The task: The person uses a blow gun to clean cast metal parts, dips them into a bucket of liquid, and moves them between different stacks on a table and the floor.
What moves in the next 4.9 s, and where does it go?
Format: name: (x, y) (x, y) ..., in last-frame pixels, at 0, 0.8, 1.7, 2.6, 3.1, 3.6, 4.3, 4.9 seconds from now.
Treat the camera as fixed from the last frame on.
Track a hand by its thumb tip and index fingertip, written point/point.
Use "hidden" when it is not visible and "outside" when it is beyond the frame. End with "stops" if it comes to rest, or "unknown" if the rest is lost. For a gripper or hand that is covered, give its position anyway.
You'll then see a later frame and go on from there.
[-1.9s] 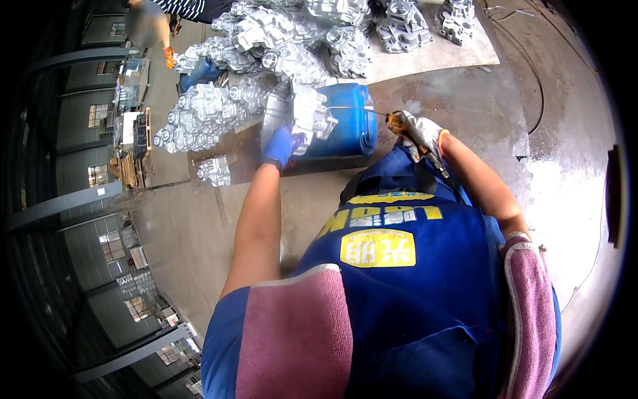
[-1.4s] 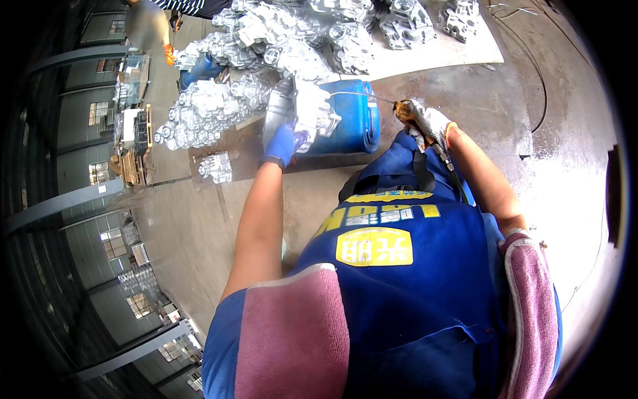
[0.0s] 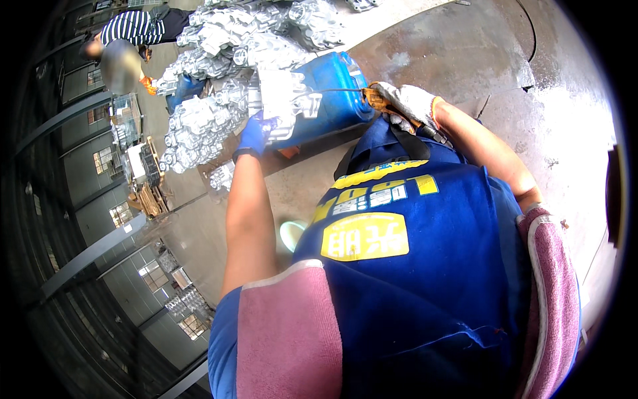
orange blow gun with long nozzle: (383, 101) (420, 82) (391, 96) (386, 112) (387, 117) (391, 124) (383, 121) (436, 60)
silver cast metal housing: (282, 102) (278, 116) (273, 121) (274, 108) (274, 108) (274, 107) (274, 112) (323, 89)
left hand: (279, 119)/(280, 112) (307, 123)/(288, 106) (296, 133)/(287, 121) (276, 138)/(282, 126) (277, 138)/(282, 128) (275, 138)/(281, 125) (283, 140)/(288, 132) (329, 119)/(327, 120)
right hand: (378, 84)/(388, 116) (424, 70)/(431, 104) (391, 89)/(408, 119) (383, 95)/(388, 117) (385, 105)/(391, 124) (389, 115)/(388, 130) (385, 108)/(379, 123) (437, 55)/(439, 84)

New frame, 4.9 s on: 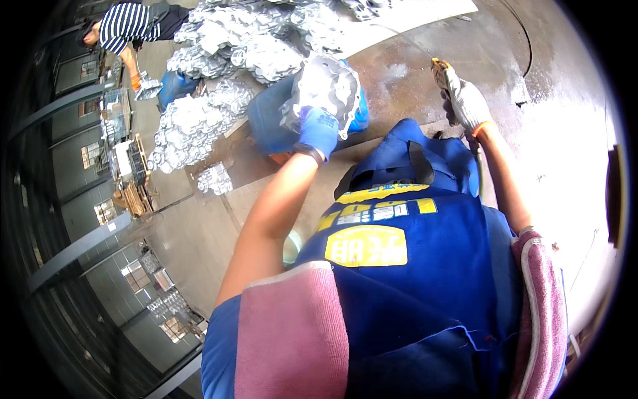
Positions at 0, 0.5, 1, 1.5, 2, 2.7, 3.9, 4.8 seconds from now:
orange blow gun with long nozzle: (443, 76) (423, 106) (448, 93) (445, 125) (425, 112) (414, 111) (408, 117) (333, 108)
silver cast metal housing: (323, 96) (328, 95) (300, 105) (303, 111) (289, 113) (288, 111) (283, 108) (283, 139)
left hand: (327, 126)/(324, 127) (336, 130)/(333, 131) (273, 97)/(277, 94) (273, 121)/(282, 117) (286, 146)/(282, 137) (283, 146)/(280, 134) (284, 143)/(280, 133) (316, 150)/(315, 144)
right hand: (444, 71)/(443, 99) (427, 107)/(441, 124) (454, 92)/(447, 114) (451, 125)/(450, 147) (437, 102)/(425, 125) (420, 103)/(414, 126) (419, 117)/(417, 143) (337, 99)/(353, 124)

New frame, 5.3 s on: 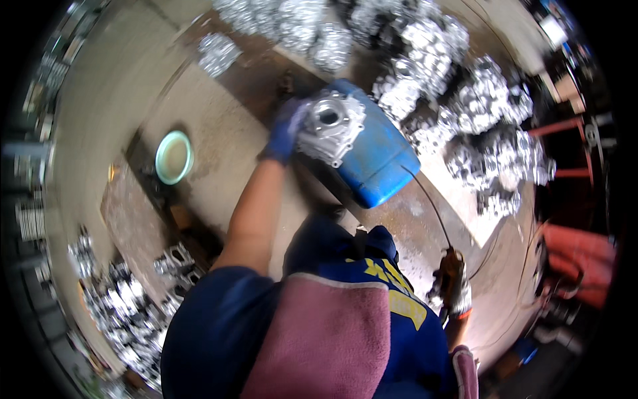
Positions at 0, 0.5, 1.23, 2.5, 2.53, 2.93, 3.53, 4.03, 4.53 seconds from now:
orange blow gun with long nozzle: (452, 269) (467, 275) (347, 288) (337, 366) (335, 363) (371, 323) (443, 314) (441, 309) (414, 319)
silver cast metal housing: (330, 126) (296, 183) (318, 386) (257, 380) (256, 381) (199, 370) hidden hidden hidden
left hand: (298, 109)/(304, 107) (298, 196)/(289, 186) (308, 391)/(309, 392) (252, 357)/(254, 351) (252, 354)/(255, 348) (219, 312)/(220, 301) (375, 150)/(378, 153) (429, 102)/(421, 108) (384, 67)/(385, 81)
right hand: (455, 254)/(441, 258) (478, 263)/(459, 262) (335, 296)/(338, 290) (332, 360)/(332, 362) (334, 360)/(333, 362) (380, 322)/(362, 326) (444, 319)/(442, 304) (452, 303)/(430, 302) (428, 315)/(407, 311)

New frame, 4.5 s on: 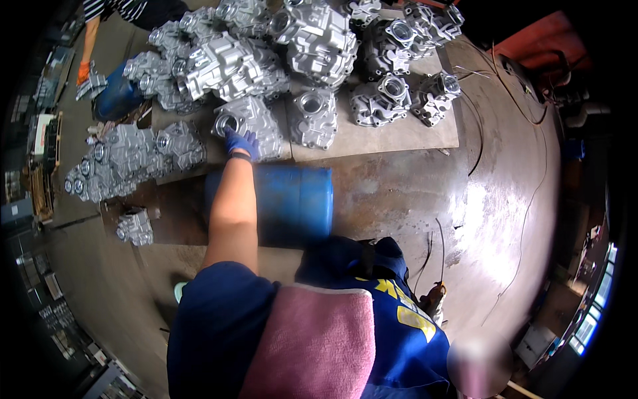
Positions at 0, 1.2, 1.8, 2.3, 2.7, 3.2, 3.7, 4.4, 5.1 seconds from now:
orange blow gun with long nozzle: (436, 298) (428, 310) (450, 277) (454, 282) (421, 300) (416, 274) (428, 287) (420, 255) (422, 270)
silver cast metal housing: (314, 119) (318, 124) (312, 198) (292, 212) (300, 229) (295, 215) (279, 205) (293, 213) (272, 221)
left hand: (224, 127)/(241, 129) (307, 110)/(305, 109) (285, 179)/(287, 167) (235, 215)/(233, 202) (236, 235)/(242, 215) (271, 191)/(260, 199) (262, 178)/(247, 182) (280, 190)/(256, 192) (252, 198)/(241, 205)
right hand: (445, 287)/(426, 294) (434, 306)/(419, 307) (460, 281)/(445, 275) (469, 279)/(446, 287) (430, 309)/(429, 299) (423, 281)/(417, 280) (436, 286)/(423, 299) (426, 256)/(415, 271) (431, 272)/(416, 283)

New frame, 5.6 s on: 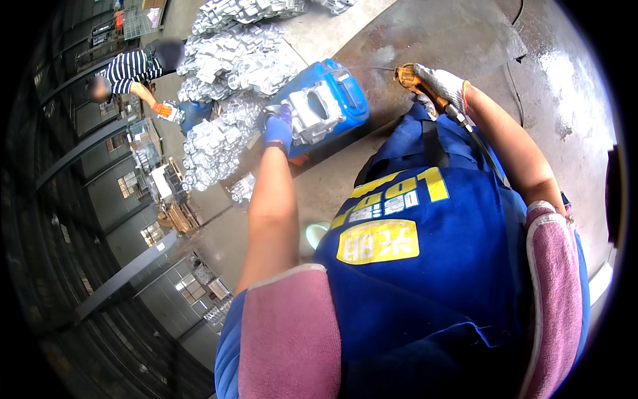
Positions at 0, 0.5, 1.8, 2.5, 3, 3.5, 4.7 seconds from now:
orange blow gun with long nozzle: (411, 80) (403, 81) (399, 80) (408, 84) (419, 110) (417, 110) (412, 106)
right hand: (413, 66)/(413, 89) (404, 70)/(408, 93) (402, 66)/(409, 94) (410, 75)/(422, 105) (425, 91)/(426, 120) (421, 98)/(428, 126) (415, 94)/(419, 119)

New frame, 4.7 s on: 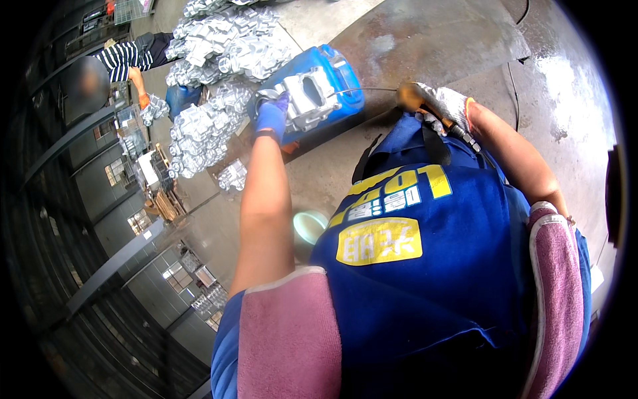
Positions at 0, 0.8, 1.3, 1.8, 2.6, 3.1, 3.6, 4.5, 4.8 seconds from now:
orange blow gun with long nozzle: (413, 97) (392, 75) (401, 85) (414, 76) (397, 90) (405, 95) (404, 100) (401, 82) (397, 93)
left hand: (287, 91)/(275, 97) (288, 94)/(273, 98) (272, 83)/(288, 97) (288, 107)/(275, 101) (290, 114)/(276, 106) stops
right hand: (416, 85)/(419, 111) (395, 70)/(412, 100) (410, 74)/(421, 110) (426, 65)/(421, 96) (405, 78)/(408, 107) (413, 80)/(413, 109) (411, 83)/(412, 111) (409, 71)/(411, 101) (405, 77)/(410, 111)

